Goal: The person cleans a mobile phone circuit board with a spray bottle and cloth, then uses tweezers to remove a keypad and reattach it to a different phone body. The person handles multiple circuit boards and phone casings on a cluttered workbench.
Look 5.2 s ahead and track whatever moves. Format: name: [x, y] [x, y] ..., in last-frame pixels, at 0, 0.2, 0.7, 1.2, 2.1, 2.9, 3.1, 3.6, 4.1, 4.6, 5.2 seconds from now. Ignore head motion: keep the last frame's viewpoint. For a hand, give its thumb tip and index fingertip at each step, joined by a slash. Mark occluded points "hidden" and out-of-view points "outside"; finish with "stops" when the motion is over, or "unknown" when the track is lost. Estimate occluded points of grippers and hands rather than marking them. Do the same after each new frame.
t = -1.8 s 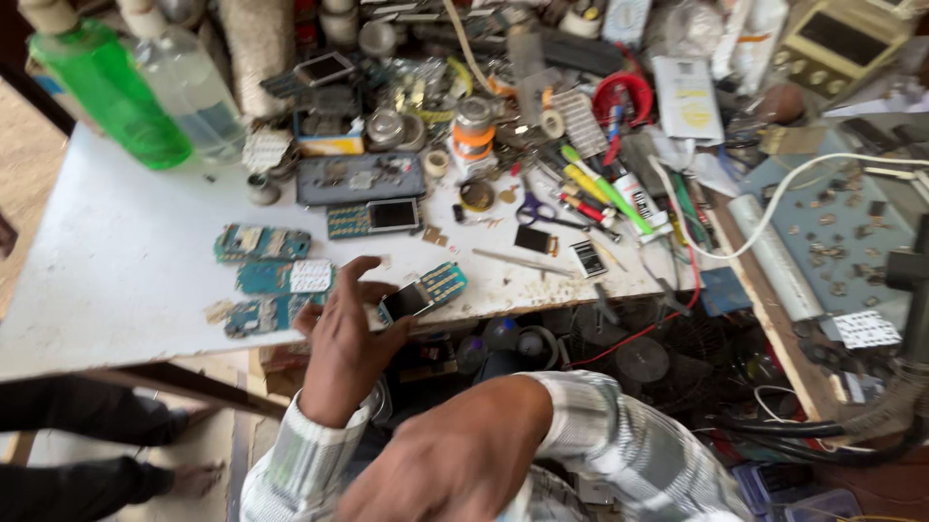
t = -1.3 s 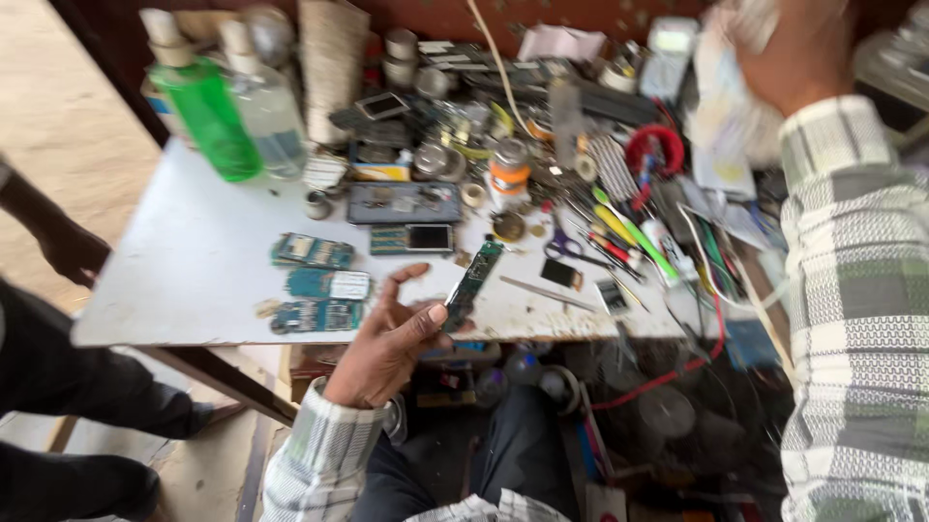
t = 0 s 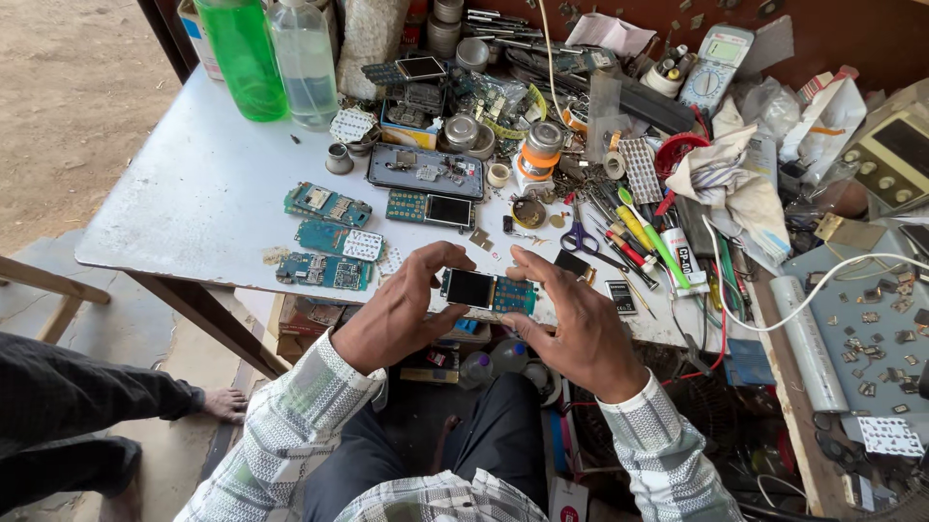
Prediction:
phone circuit board with screen: [491, 293] [493, 301] [487, 288] [460, 273] [475, 282] stops
teal phone circuit board: [324, 271] [324, 271] [324, 271] [324, 271] [324, 271] [414, 346] [443, 332] [451, 353] [451, 356] [443, 361] [430, 351]
white keypad dome sheet: hidden hidden hidden hidden hidden [442, 353] [467, 349] [453, 384] [448, 385] [439, 390] [430, 378]
flat black blade tool: [605, 260] [605, 260] [605, 260] [605, 260] [605, 260] [605, 260] [605, 260] [605, 260] [605, 260] [605, 260] [621, 294]
left hand: [462, 312]/[449, 257] [467, 318]/[455, 263] [458, 354]/[447, 329] [378, 345]/[381, 329] [285, 292]/[287, 249] [380, 336]/[377, 291] [414, 340]/[413, 301] [455, 372]/[455, 348] [460, 376]/[460, 347] [450, 380]/[450, 349] [437, 369]/[438, 332]
right hand: [507, 323]/[518, 246] [499, 329]/[512, 256] [483, 310]/[511, 241] [419, 282]/[435, 237] [465, 372]/[471, 355] [463, 364]/[464, 332] [485, 362]/[484, 342] [579, 310]/[589, 279] [622, 306]/[630, 273] [612, 289]/[628, 259] [656, 345]/[644, 276]

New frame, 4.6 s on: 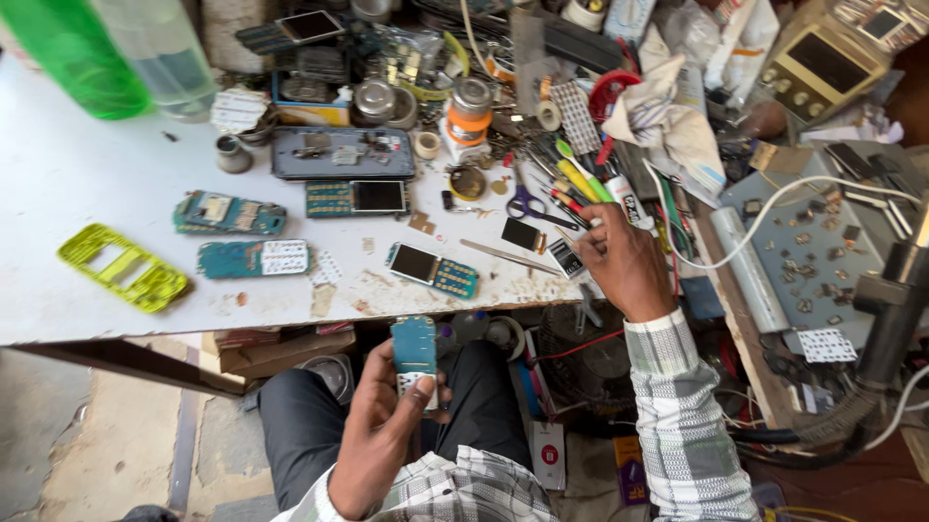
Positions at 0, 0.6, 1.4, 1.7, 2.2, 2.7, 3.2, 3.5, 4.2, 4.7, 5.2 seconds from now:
teal phone circuit board: [415, 360] [405, 350] [400, 296] [390, 277] [385, 269] [386, 271] [385, 270] [387, 271] [396, 277] [378, 281] [366, 287]
white keypad dome sheet: [417, 390] [403, 379] [404, 327] [395, 309] [392, 300] [392, 300] [391, 300] [393, 301] [401, 307] [397, 310] [393, 313]
flat black blade tool: [553, 220] [579, 245] [625, 275] [462, 289] [424, 283] [421, 282] [420, 278] [422, 279] [424, 295] [503, 262] [569, 234]
left hand: [426, 378]/[420, 342] [410, 369]/[402, 327] [408, 325]/[390, 274] [403, 304]/[386, 254] [399, 295]/[381, 255] [398, 295]/[368, 251] [395, 294]/[358, 242] [397, 294]/[363, 243] [400, 308]/[373, 256] [394, 295]/[395, 277] [380, 298]/[367, 256]
right hand: [575, 244]/[587, 210] [621, 289]/[601, 223] [625, 289]/[616, 264] [474, 308]/[457, 303] [422, 293]/[417, 277] [420, 294]/[417, 276] [418, 293]/[414, 276] [418, 291]/[419, 279] [415, 298]/[431, 289] [408, 303]/[418, 296] [568, 232]/[569, 218]

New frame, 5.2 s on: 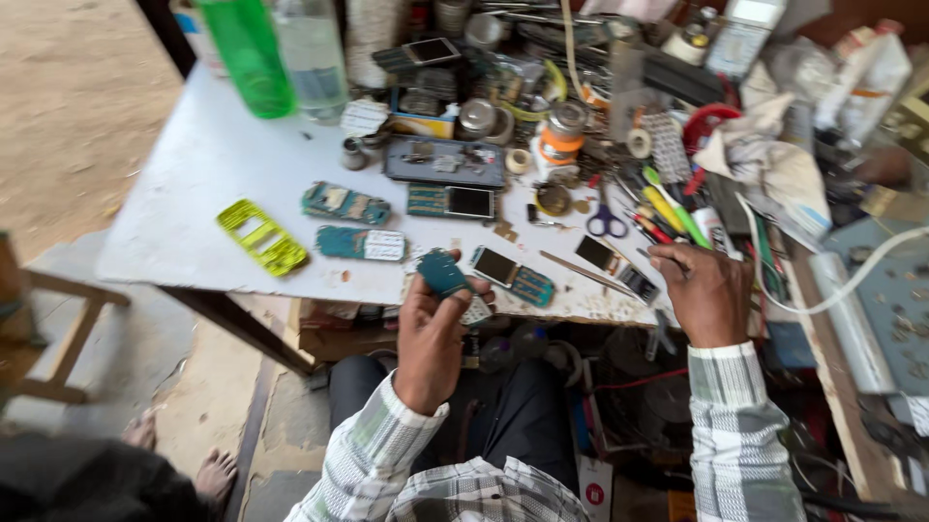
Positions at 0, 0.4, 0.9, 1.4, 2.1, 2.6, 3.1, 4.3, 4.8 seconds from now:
teal phone circuit board: [450, 283] [446, 283] [457, 289] [468, 289] [458, 289] [462, 289] [467, 289] [478, 298] [466, 295]
white keypad dome sheet: [473, 309] [477, 310] [482, 311] [487, 313] [474, 309] [481, 313] [488, 317] hidden [495, 318]
left hand: [464, 293]/[456, 254] [466, 297]/[453, 253] [453, 300]/[467, 270] [459, 296]/[481, 277] [468, 309]/[466, 265] [450, 298]/[474, 270] [441, 288]/[477, 270] [463, 311]/[488, 268] [441, 289]/[478, 263]
right hand: [652, 256]/[655, 242] [484, 318]/[486, 297] [489, 301]/[494, 298] [513, 298]/[508, 312] [492, 304]/[497, 299] [488, 306]/[491, 304] [510, 307]/[501, 323] [491, 314]/[491, 311] [499, 313]/[496, 329]

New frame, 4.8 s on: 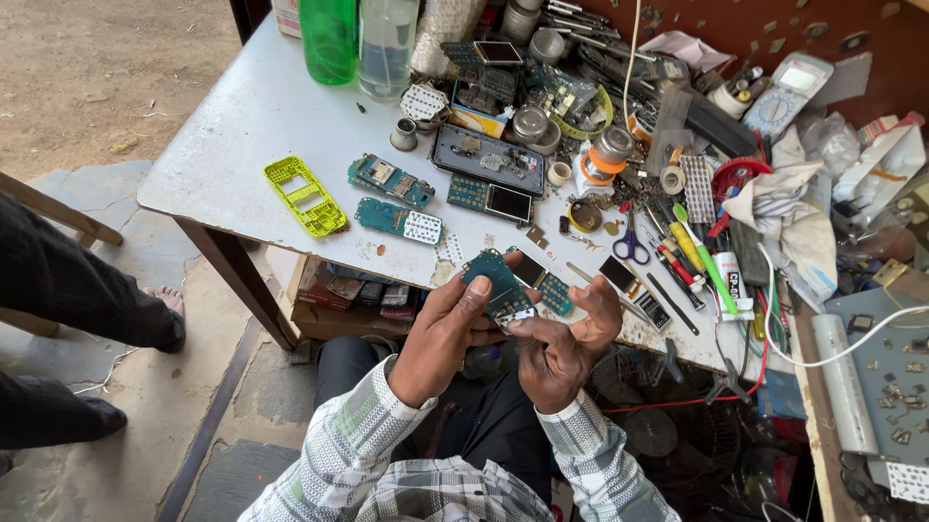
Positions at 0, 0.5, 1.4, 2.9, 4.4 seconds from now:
phone circuit board with screen: [541, 281] [541, 281] [541, 281] [541, 281] [525, 250]
teal phone circuit board: [498, 289] [485, 285] [487, 287] [409, 222] [404, 215]
white keypad dome sheet: [517, 318] [508, 316] [510, 341] hidden [552, 283]
left hand: [478, 278]/[513, 261] [484, 294]/[497, 247] [493, 294]/[497, 260] [385, 230]/[399, 220] [541, 280]/[541, 264]
right hand: [520, 313]/[518, 327] [505, 317]/[510, 327] [527, 323]/[528, 346] [597, 340]/[608, 328] [574, 309]/[561, 279]

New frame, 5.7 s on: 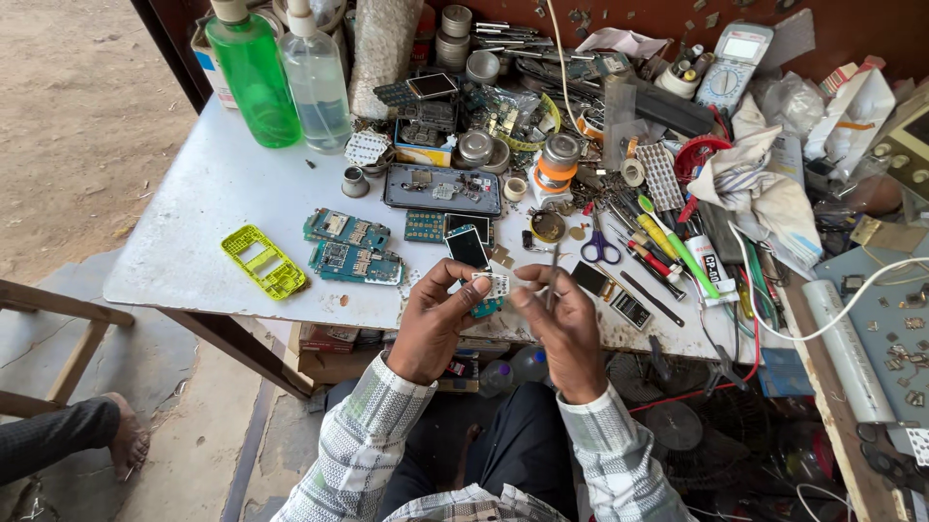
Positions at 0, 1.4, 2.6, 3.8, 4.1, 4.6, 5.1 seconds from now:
phone circuit board with screen: [475, 268] [474, 287] stops
white keypad dome sheet: [491, 286] [481, 311] [474, 299] stops
metal tweezers: [553, 278] [530, 298] [525, 289] stops
left hand: [480, 285]/[479, 284] [475, 324]/[482, 262] [474, 308]/[481, 260] [472, 303]/[486, 265] stops
right hand: [522, 294]/[518, 281] [500, 312]/[498, 312] [494, 304]/[490, 304] stops

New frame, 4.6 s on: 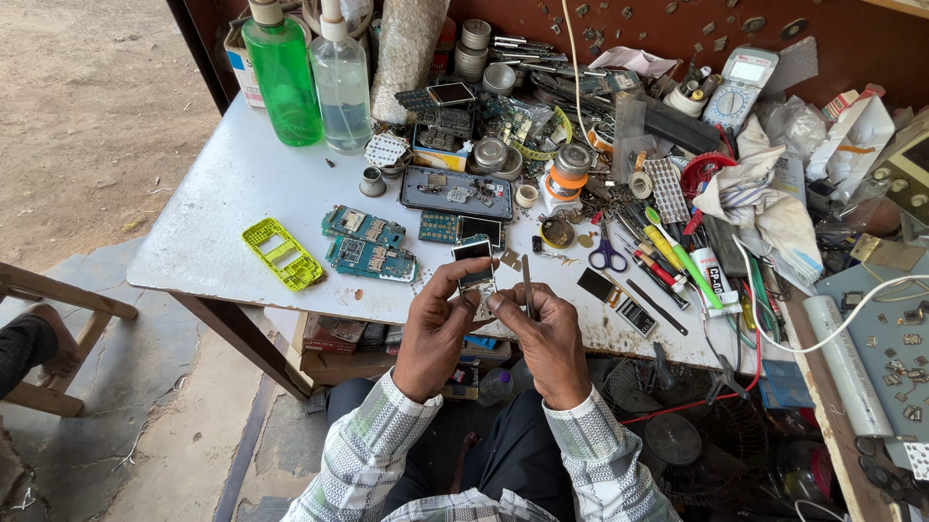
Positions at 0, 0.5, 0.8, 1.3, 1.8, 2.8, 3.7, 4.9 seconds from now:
phone circuit board with screen: [475, 280] [475, 280] [475, 280] [476, 278] [470, 264] [460, 251] stops
white keypad dome sheet: [479, 299] [478, 300] [478, 300] [480, 294] [477, 287] [471, 273] [464, 273] [460, 265]
metal tweezers: [527, 286] [525, 287] [527, 286] [531, 287] [533, 275] [513, 278] [516, 270] [515, 269]
left hand: [475, 297]/[488, 263] [473, 296]/[487, 265] [471, 299]/[486, 265] [473, 299]/[488, 264] [470, 281]/[481, 247] [464, 270]/[466, 230] [460, 267]/[463, 227] [469, 269]/[470, 220]
right hand: [496, 302]/[492, 305] [495, 304]/[490, 306] [494, 304]/[491, 306] [490, 304]/[490, 304] [529, 283]/[496, 289] [480, 296]/[495, 271] [482, 284]/[480, 282] [477, 285]/[479, 282]

